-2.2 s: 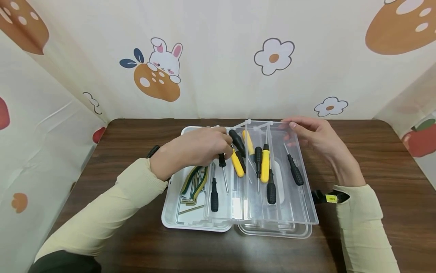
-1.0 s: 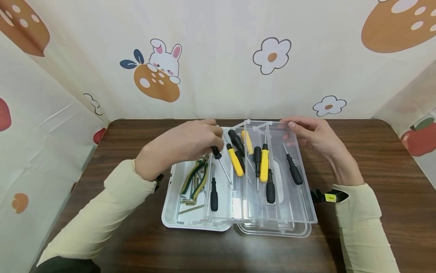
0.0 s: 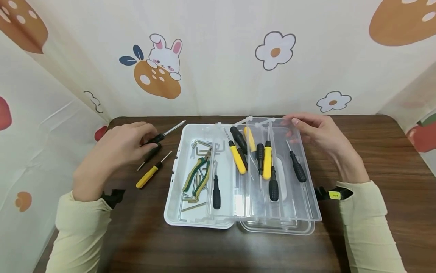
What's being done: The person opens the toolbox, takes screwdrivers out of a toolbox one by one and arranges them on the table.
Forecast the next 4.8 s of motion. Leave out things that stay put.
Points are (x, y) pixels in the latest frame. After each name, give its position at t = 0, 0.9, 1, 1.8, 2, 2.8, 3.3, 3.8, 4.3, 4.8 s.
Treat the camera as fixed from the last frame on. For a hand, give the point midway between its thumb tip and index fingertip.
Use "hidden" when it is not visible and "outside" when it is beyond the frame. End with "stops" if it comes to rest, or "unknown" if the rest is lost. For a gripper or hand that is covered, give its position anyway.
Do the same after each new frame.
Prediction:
black-handled screwdriver: (161, 136) (148, 167) (148, 167) hidden hidden (145, 168) stops
yellow and black screwdriver: (236, 155) (236, 155) (236, 155) (236, 155) (236, 155) (236, 155) (237, 168) (235, 172) (222, 162) (197, 148)
left hand: (155, 144) (145, 169) (145, 169) (158, 162) (172, 158) (236, 166) (238, 168) (235, 170) (222, 163) (196, 151)

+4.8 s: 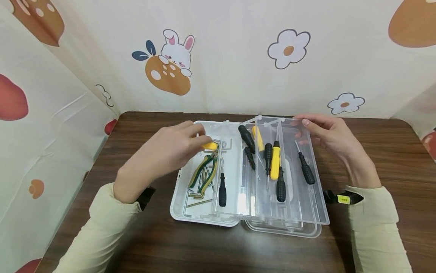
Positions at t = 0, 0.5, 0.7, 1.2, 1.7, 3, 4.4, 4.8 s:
yellow and black screwdriver: (208, 146) (177, 146) (171, 148) (176, 158) (178, 162) hidden (170, 175) (170, 175)
black ribbed-handle screwdriver: (222, 187) (222, 187) (222, 187) (222, 187) (222, 187) (222, 187) (237, 209) (239, 204)
left hand: (205, 149) (179, 149) (173, 151) (175, 161) (177, 164) (222, 182) (232, 208) (232, 201)

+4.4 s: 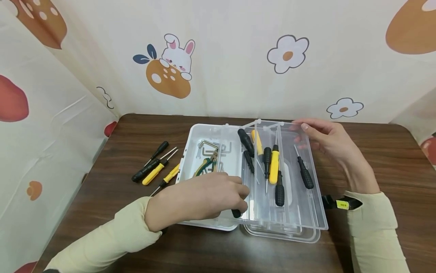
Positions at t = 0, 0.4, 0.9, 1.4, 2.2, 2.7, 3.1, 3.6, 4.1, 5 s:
black ribbed-handle screwdriver: (236, 212) (238, 207) (227, 185) (196, 155) (169, 152) (174, 159) (176, 159) (171, 165) stops
left hand: (230, 211) (230, 204) (220, 182) (194, 157) (170, 154) (176, 160) (178, 160) (182, 150) (208, 138) (247, 144)

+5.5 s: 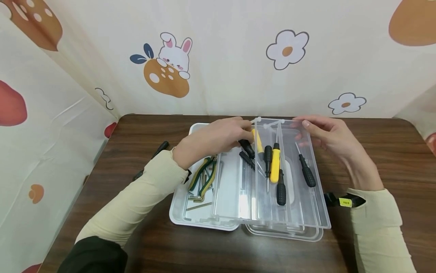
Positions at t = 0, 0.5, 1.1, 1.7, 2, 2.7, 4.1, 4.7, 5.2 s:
large black-handled screwdriver: (249, 150) (246, 148) (234, 139) (203, 135) (184, 136) (153, 147) (142, 156) stops
left hand: (247, 146) (240, 140) (222, 133) (190, 132) (172, 137) (144, 151) (132, 162) (145, 150) (184, 141)

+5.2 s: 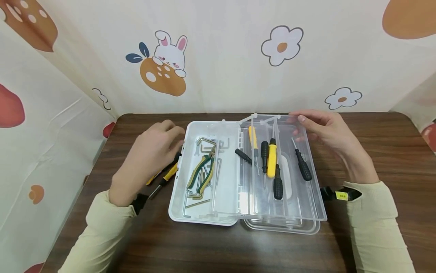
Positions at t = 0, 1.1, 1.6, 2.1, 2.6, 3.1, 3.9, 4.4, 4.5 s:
small black screwdriver: (246, 158) (247, 159) (247, 161) (243, 158) (226, 150) (196, 144) (148, 148) (143, 157) (143, 157)
left hand: (181, 139) (247, 159) (246, 160) (237, 155) (219, 149) (191, 145) (144, 151) (135, 161) (135, 162)

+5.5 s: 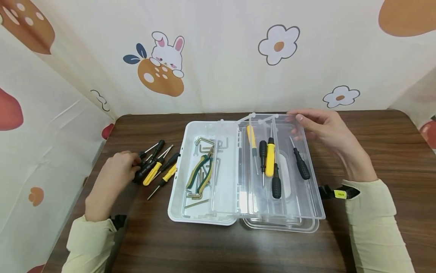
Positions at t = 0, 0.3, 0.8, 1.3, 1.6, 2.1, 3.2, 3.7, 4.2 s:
yellow and black screwdriver: (270, 152) (270, 152) (270, 152) (270, 152) (270, 152) (270, 160) (275, 181) (274, 176) (248, 161)
left hand: (137, 167) (150, 155) (193, 141) (231, 144) (252, 154) (268, 168) (277, 174) (278, 179) (253, 166)

